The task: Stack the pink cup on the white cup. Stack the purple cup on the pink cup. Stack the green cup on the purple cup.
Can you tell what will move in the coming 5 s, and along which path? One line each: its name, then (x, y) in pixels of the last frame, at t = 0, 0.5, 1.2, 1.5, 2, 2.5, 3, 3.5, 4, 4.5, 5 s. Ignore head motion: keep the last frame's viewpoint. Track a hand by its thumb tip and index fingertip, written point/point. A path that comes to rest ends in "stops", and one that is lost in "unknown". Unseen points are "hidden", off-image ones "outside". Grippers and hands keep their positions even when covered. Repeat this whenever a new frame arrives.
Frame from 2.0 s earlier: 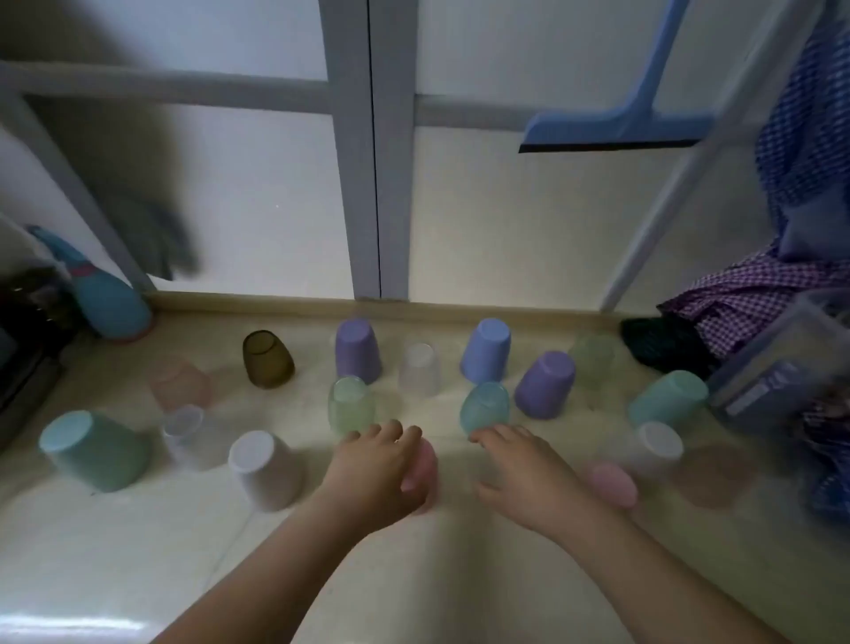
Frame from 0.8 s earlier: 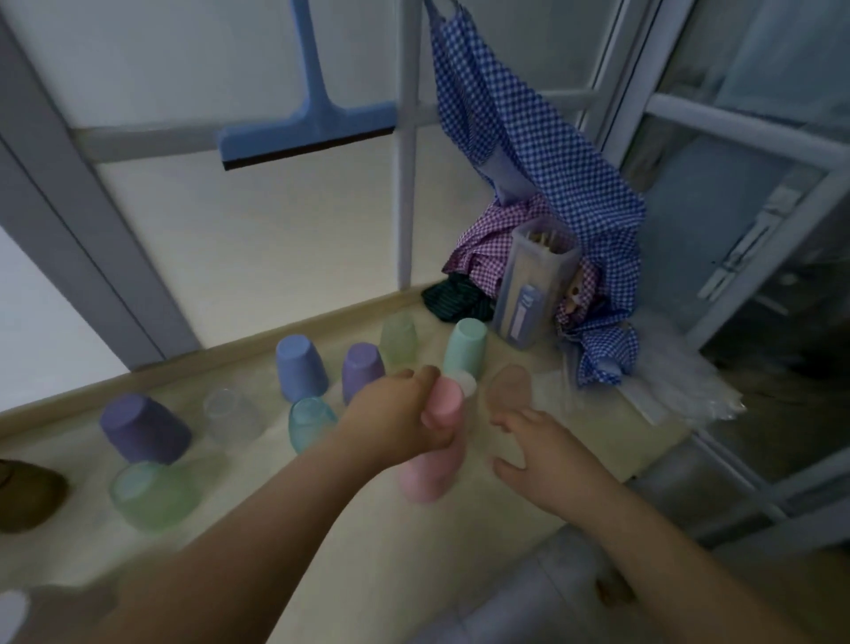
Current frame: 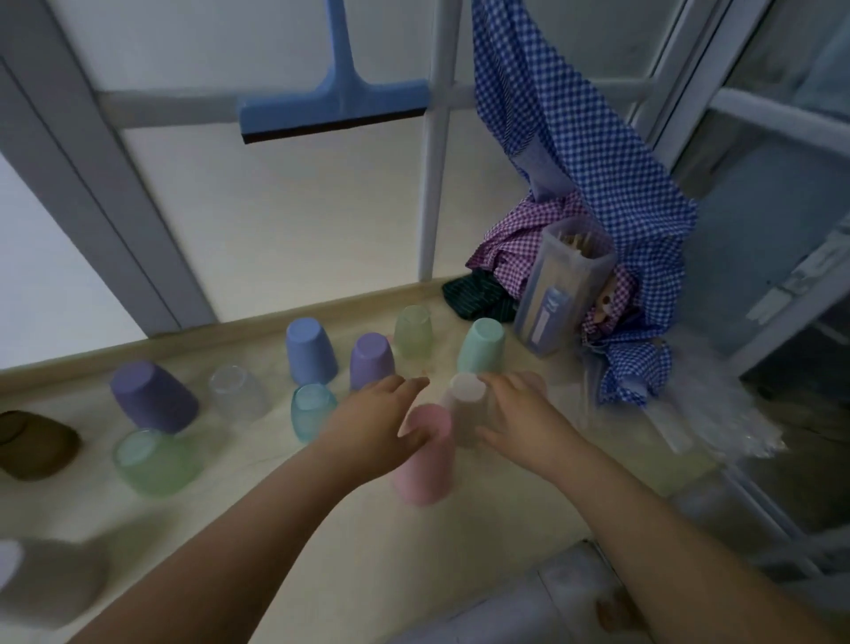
opaque white cup: (466, 405) (458, 399) (481, 386) (480, 351) (423, 423) (426, 459) stops
opaque purple cup: (372, 361) (372, 361) (380, 370) (378, 337) (353, 365) (415, 357) (427, 408) (427, 427) stops
opaque mint green cup: (481, 347) (481, 347) (481, 347) (481, 347) (481, 347) (481, 347) (481, 347) (481, 347) (476, 354) (413, 326) (426, 335)
left hand: (434, 421)/(429, 367) (386, 395)/(378, 365) (381, 364)/(368, 338) (374, 338)/(365, 292) (349, 373)/(356, 304) (431, 365)/(420, 288) (455, 404)/(437, 345) (374, 344)/(363, 311) (386, 319)/(370, 296) (319, 333)/(304, 304) (317, 349)/(299, 322)
right hand: (473, 427)/(476, 370) (459, 415)/(455, 366) (476, 395)/(479, 339) (472, 357)/(483, 287) (426, 438)/(412, 372) (448, 447)/(451, 371) (499, 439)/(500, 399) (488, 379)/(492, 331) (478, 355)/(473, 305) (412, 318)/(401, 285) (413, 322)/(407, 285)

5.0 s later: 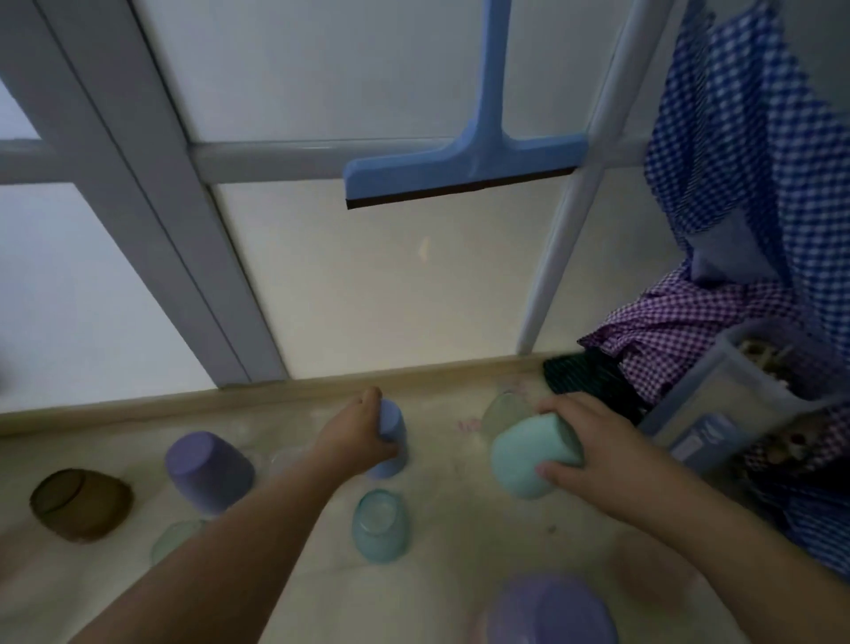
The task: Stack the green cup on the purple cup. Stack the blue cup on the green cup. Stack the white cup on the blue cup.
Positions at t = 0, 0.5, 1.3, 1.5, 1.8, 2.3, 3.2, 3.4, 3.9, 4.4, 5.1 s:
opaque mint green cup: (534, 455) (569, 441) (584, 552) (556, 570) (539, 569) (545, 602) stops
opaque blue cup: (388, 438) (418, 400) (438, 523) (439, 549) (459, 583) (664, 631) outside stops
opaque purple cup: (210, 470) (210, 470) (210, 470) (210, 470) (210, 470) (210, 470) (210, 470) (210, 470) (210, 470) (210, 470) (186, 466)
left hand: (393, 444)/(377, 401) (437, 427)/(428, 345) (508, 602)/(461, 412) (510, 627)/(453, 420) outside/(483, 453) outside/(699, 448) outside/(278, 618) outside outside outside outside
right hand: (530, 461)/(525, 402) (581, 471)/(579, 377) outside/(616, 491) outside/(584, 563) outside/(562, 543) outside/(677, 541) outside outside/(179, 628) outside/(65, 588) (133, 567)/(145, 512) (151, 480)/(190, 413)

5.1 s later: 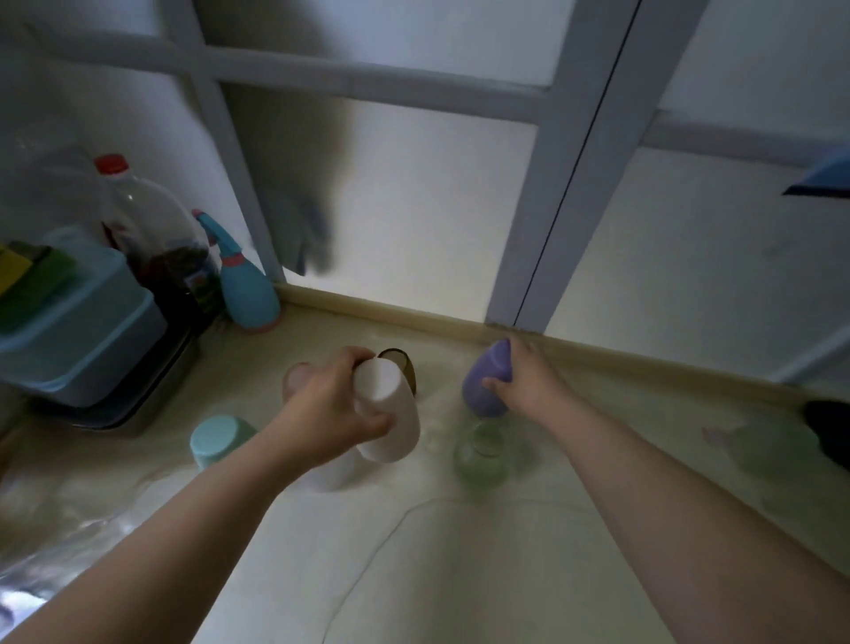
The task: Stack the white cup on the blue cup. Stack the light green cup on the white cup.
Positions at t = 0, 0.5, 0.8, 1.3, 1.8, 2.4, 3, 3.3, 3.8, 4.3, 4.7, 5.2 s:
opaque purple cup: (487, 380) (733, 401) outside outside outside outside stops
opaque white cup: (385, 409) (558, 386) outside outside outside outside outside stops
opaque mint green cup: (220, 441) (220, 441) (220, 441) (220, 441) (220, 441) (220, 441) (220, 441) (220, 441) (220, 441) (250, 450) (294, 384) outside
left hand: (401, 419)/(380, 351) (605, 408)/(604, 317) outside outside outside unknown
right hand: (481, 380)/(506, 338) (742, 407)/(778, 309) unknown

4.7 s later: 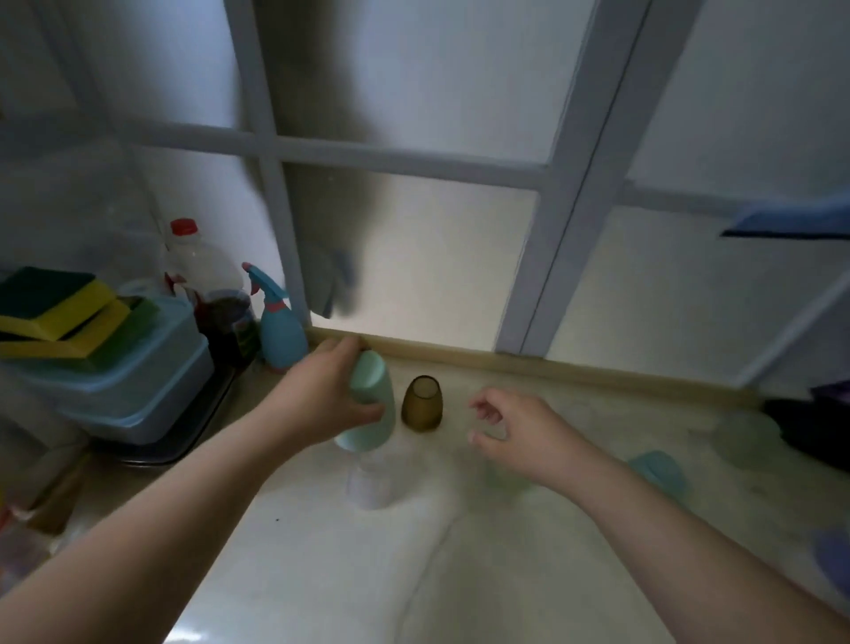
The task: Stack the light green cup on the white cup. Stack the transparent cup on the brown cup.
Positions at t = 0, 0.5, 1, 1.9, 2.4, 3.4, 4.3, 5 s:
opaque mint green cup: (367, 401) outside outside outside outside hidden hidden hidden
translucent light green cup: (505, 473) (505, 473) (505, 473) (505, 473) (505, 473) (505, 459) (377, 462) (392, 471)
left hand: (387, 406)/(375, 353) outside outside outside (624, 488)/(593, 439) (399, 460)/(388, 427) (302, 479)/(288, 446) (357, 427)/(343, 386)
right hand: (464, 430)/(461, 398) outside outside outside (730, 529)/(716, 501) (497, 469)/(505, 428) (367, 480)/(367, 425) (425, 458)/(425, 418)

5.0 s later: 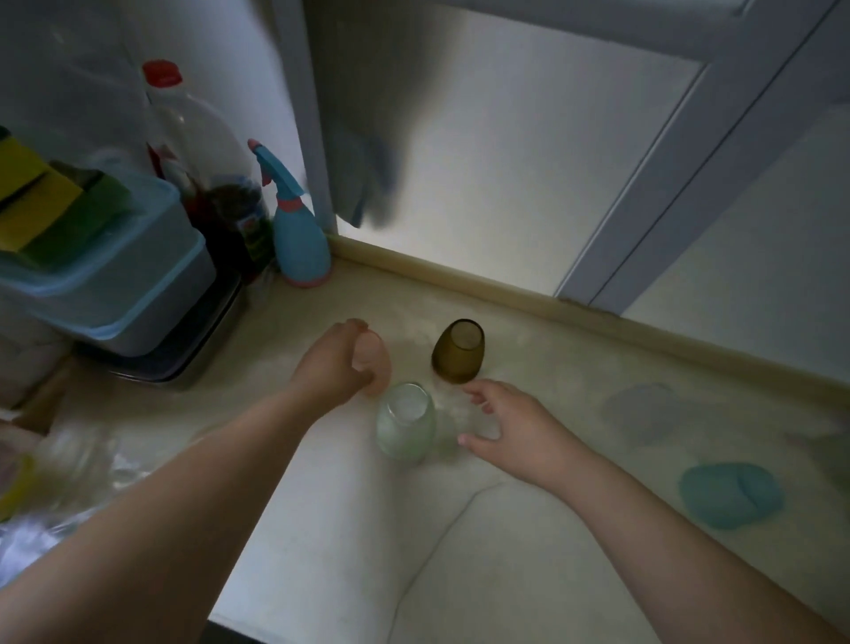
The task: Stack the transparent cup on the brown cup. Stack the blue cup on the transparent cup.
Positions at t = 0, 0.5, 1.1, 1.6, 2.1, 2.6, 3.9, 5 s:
translucent pink cup: (371, 363) (405, 366) (409, 419) stops
translucent brown cup: (458, 351) (458, 351) (458, 351) (478, 351) (724, 450) (833, 501) (417, 387) (416, 409)
clear plastic cup: (647, 413) (647, 413) (647, 413) (647, 413) (647, 413) (651, 414) (313, 329) (658, 396)
left hand: (376, 373)/(365, 320) (425, 383)/(411, 306) (429, 350)/(415, 310) (445, 329)/(441, 295) (658, 403)/(648, 362) (674, 439)/(663, 379) (349, 333)/(311, 252) (678, 412)/(657, 341)
right hand: (454, 433)/(460, 379) (476, 393)/(477, 355) (478, 373)/(479, 327) (473, 365)/(483, 314) (705, 465)/(732, 406) (818, 513)/outside (407, 410)/(406, 333) (720, 500)/(758, 470)

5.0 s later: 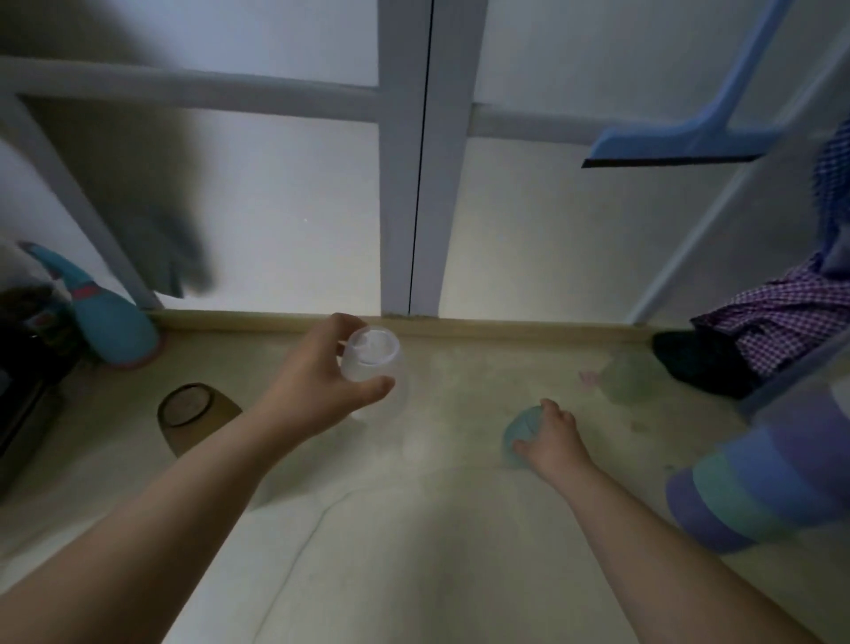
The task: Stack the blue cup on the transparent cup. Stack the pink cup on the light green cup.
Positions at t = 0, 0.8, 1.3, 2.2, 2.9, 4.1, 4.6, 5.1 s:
clear plastic cup: (373, 370) (85, 358) (94, 376) (97, 449) (97, 449) hidden hidden hidden
translucent blue cup: (523, 434) (228, 372) (211, 381) (24, 349) (74, 393) outside hidden hidden
left hand: (395, 379)/(374, 329) (152, 346)/(114, 282) (155, 360)/(126, 306) (153, 399)/(124, 335) (66, 360)/(49, 322) outside outside outside
right hand: (516, 442)/(542, 409) (261, 368)/(262, 307) (259, 375)/(267, 310) (148, 332)/(159, 261) (149, 381)/(168, 315) outside outside outside

